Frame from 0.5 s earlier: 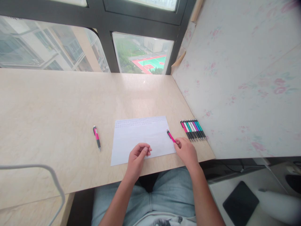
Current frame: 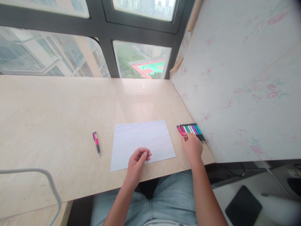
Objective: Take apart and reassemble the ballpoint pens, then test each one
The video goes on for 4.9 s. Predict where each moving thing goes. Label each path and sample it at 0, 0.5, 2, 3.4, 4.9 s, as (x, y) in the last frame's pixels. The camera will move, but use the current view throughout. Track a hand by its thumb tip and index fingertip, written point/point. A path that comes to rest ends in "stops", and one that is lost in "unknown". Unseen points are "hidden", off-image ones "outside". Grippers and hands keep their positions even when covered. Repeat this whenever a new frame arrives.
pink ballpoint pen: (96, 143) (96, 143) (96, 143) (113, 142) (141, 152)
left hand: (147, 153)/(149, 152) (147, 152)/(149, 152) (147, 152)/(149, 152) (117, 146)/(114, 136) (147, 153)/(148, 150)
right hand: (184, 137)/(183, 135) (186, 137)/(185, 137) (185, 136)/(185, 137) (171, 140)/(170, 142) (160, 147)/(160, 156)

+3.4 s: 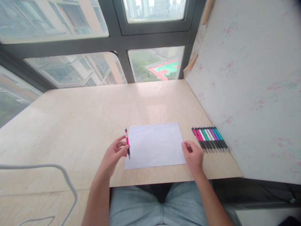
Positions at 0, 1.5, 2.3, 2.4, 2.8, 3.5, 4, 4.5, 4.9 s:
pink ballpoint pen: (127, 142) (151, 154) (148, 157) (148, 157) (150, 158) (152, 158) (153, 160) (153, 158) (150, 156)
left hand: (130, 146)/(128, 136) (157, 155)/(159, 152) (155, 157)/(157, 157) (154, 156)/(156, 157) (156, 157)/(158, 155) (159, 159)/(161, 156) (161, 160)/(162, 157) (159, 159)/(161, 156) (155, 155)/(157, 154)
right hand: (184, 144)/(183, 146) (171, 151)/(171, 160) (168, 155)/(170, 167) (167, 156)/(169, 168) (172, 151)/(167, 166) (166, 151)/(166, 165) (169, 151)/(168, 168) (167, 150)/(167, 165) (180, 149)/(172, 161)

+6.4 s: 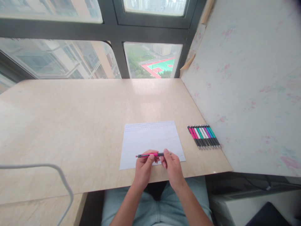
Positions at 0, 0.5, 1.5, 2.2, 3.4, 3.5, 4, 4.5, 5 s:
pink ballpoint pen: (150, 155) (148, 154) (151, 157) (145, 157) (145, 156) (146, 156) (145, 155) (144, 154) (143, 154)
silver pen tip cone: hidden hidden hidden hidden hidden hidden (165, 155) (166, 153) (166, 144)
right hand: (166, 149)/(162, 163) (161, 153)/(158, 163) (163, 149)/(163, 164) (166, 148)/(167, 163) (166, 153)/(165, 155) (166, 155)/(167, 149) (166, 153)/(165, 158) (167, 154)/(166, 152) (167, 144)/(165, 145)

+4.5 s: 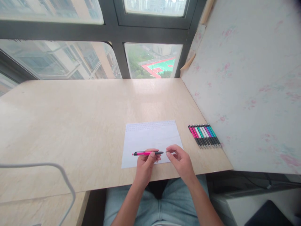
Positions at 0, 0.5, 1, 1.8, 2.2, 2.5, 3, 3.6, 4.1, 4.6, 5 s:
pink ballpoint pen: (145, 153) (144, 152) (140, 154) (140, 153) (143, 153) (140, 153) (131, 153) (132, 155) (143, 157) (144, 158) (146, 158)
silver pen tip cone: (167, 152) (166, 143) (152, 131) (146, 132) stops
black rubber pen grip: (159, 153) (157, 152) (153, 153) (152, 151) (155, 154) (159, 154) (156, 139) (148, 133) stops
black lower pen barrel: hidden hidden hidden hidden hidden (154, 153) (143, 151) (146, 153) (155, 156) (158, 155) (159, 155)
left hand: (154, 152)/(157, 150) (152, 152)/(156, 150) (148, 153)/(153, 151) (147, 151)/(151, 150) (153, 153)/(154, 151) (148, 152)/(150, 151) (138, 151)/(138, 150) (140, 153)/(141, 152) (150, 157)/(152, 155) stops
right hand: (168, 152)/(166, 151) (168, 143)/(166, 144) (155, 132)/(152, 133) (153, 133)/(151, 131) (157, 150)/(156, 153) (159, 155)/(158, 154) (160, 141)/(156, 140) (153, 138)/(151, 140) (156, 153)/(155, 155) (158, 150)/(159, 166) (160, 149)/(160, 165)

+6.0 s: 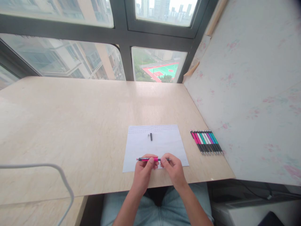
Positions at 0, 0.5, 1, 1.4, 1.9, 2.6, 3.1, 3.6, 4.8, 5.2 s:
pink ballpoint pen: (148, 159) (149, 159) (149, 159) (148, 159) (148, 159) (148, 158) (148, 159) (148, 158) (143, 156) (142, 156)
black lower pen barrel: (163, 159) (163, 160) (163, 160) (163, 159) (164, 160) (164, 159) (165, 159) (166, 157) (162, 141) (155, 137)
left hand: (153, 158)/(156, 158) (154, 159)/(157, 159) (153, 158)/(157, 158) (153, 158)/(156, 158) (153, 158)/(156, 158) (153, 158)/(156, 157) (153, 158)/(156, 158) (152, 157)/(155, 157) (145, 154)/(150, 155) (145, 155)/(150, 155)
right hand: (162, 157)/(161, 165) (165, 158)/(163, 160) (166, 159)/(162, 159) (167, 158)/(162, 158) (168, 156)/(164, 158) (167, 161)/(164, 160) (167, 160)/(165, 162) (168, 158)/(167, 158) (165, 143)/(164, 142) (157, 139)/(159, 143)

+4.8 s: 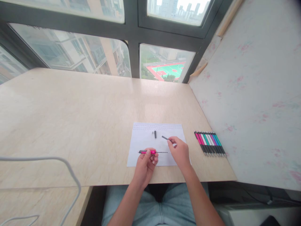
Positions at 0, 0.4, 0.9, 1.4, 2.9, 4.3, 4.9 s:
pink ballpoint pen: (148, 151) (147, 152) (149, 152) (154, 155) (151, 152) (158, 154) (159, 155)
black lower pen barrel: (166, 139) (160, 134) stops
thin pen ink refill: (161, 152) (162, 153) (164, 153) (171, 157) (175, 158) (162, 139) (162, 139)
left hand: (150, 150)/(154, 151) (150, 150)/(155, 151) (154, 151)/(157, 152) (160, 155)/(161, 155) (156, 152)/(156, 150) (157, 155)/(160, 153) (159, 152)/(159, 152)
right hand: (169, 141)/(168, 140) (161, 136)/(163, 141) (171, 152)/(168, 151) (173, 158)/(169, 157) (182, 160)/(179, 163) (169, 151)/(166, 155) (167, 155)/(163, 158)

